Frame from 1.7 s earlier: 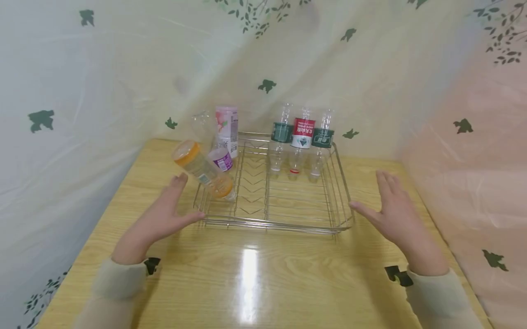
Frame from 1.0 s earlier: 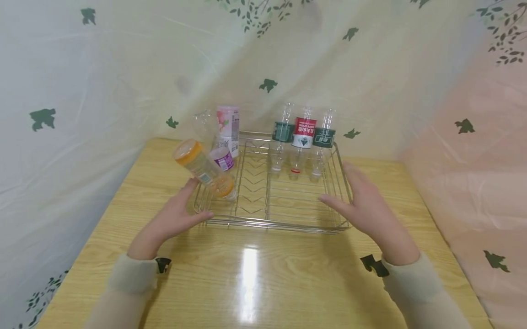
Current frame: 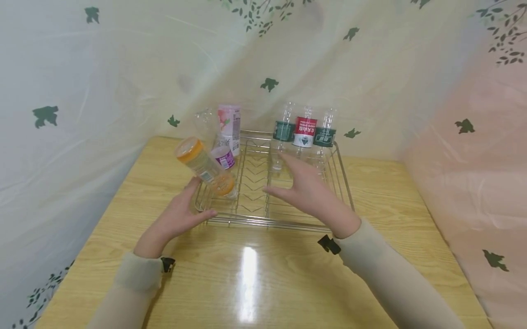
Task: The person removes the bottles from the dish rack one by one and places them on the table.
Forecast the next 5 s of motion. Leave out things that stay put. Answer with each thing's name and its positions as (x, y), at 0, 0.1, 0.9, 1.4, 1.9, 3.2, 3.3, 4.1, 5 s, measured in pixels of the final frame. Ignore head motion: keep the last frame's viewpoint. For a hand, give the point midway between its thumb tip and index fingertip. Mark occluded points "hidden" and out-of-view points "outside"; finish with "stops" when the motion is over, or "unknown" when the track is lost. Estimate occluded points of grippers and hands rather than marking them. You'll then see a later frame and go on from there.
clear bottle with orange label: (207, 169) (207, 169) (207, 169) (207, 169) (207, 169) (205, 168) (204, 167) (209, 158) (219, 150)
right hand: (271, 169) (266, 168) (240, 166) (224, 174) (217, 178) (213, 179) (212, 180) (216, 174) (224, 166)

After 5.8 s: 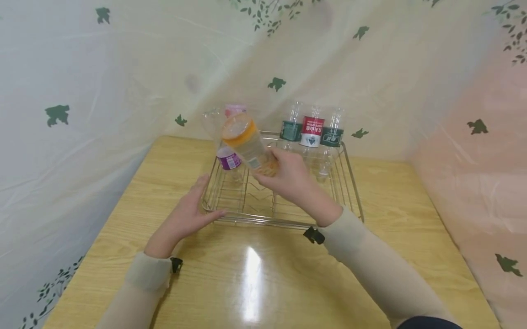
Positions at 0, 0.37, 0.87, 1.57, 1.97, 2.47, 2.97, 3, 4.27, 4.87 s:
clear bottle with orange label: (253, 150) (262, 150) (272, 154) (284, 158) (287, 161) (289, 165) (290, 170) (291, 171) (286, 185) (283, 191)
right hand: (258, 166) (267, 165) (279, 167) (289, 167) (295, 171) (299, 176) (300, 179) (301, 180) (302, 190) (301, 194)

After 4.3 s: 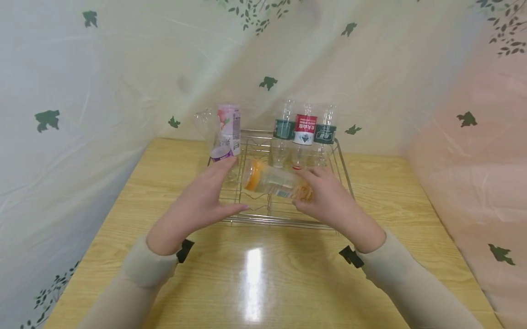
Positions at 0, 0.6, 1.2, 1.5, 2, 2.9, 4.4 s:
clear bottle with orange label: (279, 183) (276, 189) (273, 194) (273, 196) (274, 197) (276, 196) (259, 184)
left hand: (244, 183) (256, 186) (265, 191) (267, 193) (265, 199) (260, 200) (243, 190)
right hand: (294, 187) (294, 192) (292, 195) (291, 197) (289, 198) (289, 189) (329, 192)

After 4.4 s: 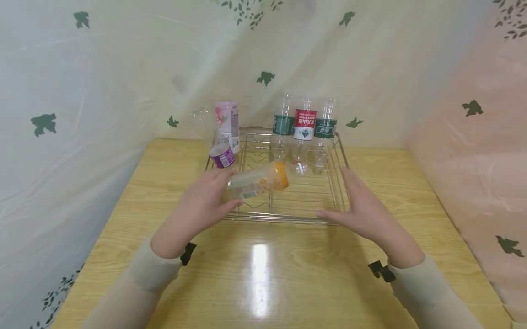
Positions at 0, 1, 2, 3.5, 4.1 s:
clear bottle with orange label: (258, 182) (238, 171) (189, 160) (170, 167) (169, 168)
left hand: (241, 188) (224, 184) (189, 176) (175, 179) (174, 181)
right hand: (330, 188) (347, 198) unknown

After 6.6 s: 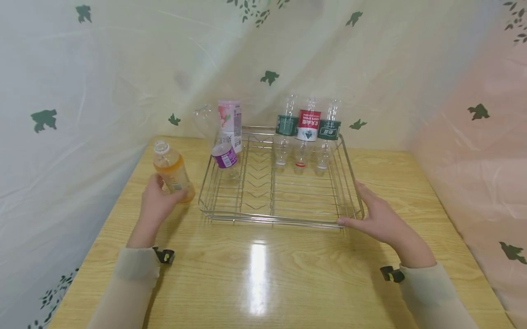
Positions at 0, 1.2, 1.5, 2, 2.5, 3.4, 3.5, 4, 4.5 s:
left hand: (175, 180) (164, 160) (163, 158) (162, 151) (165, 145) (180, 138) (183, 139) (201, 143) (207, 148)

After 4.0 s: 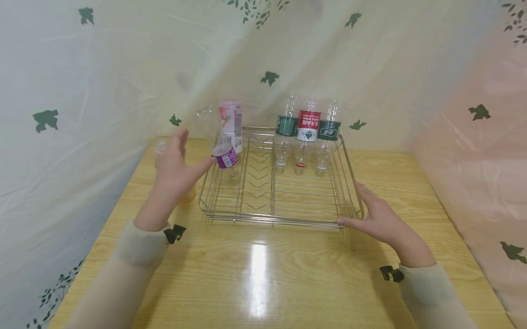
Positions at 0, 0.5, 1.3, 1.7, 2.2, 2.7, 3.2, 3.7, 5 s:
clear bottle with purple label: (217, 143) (217, 143) (217, 143) (217, 143) (217, 142) (216, 142) (218, 143) (218, 143) (233, 136)
left hand: (201, 143) (208, 148) (215, 151) (218, 151) (221, 148) (221, 147) (221, 148) (222, 148) (234, 146)

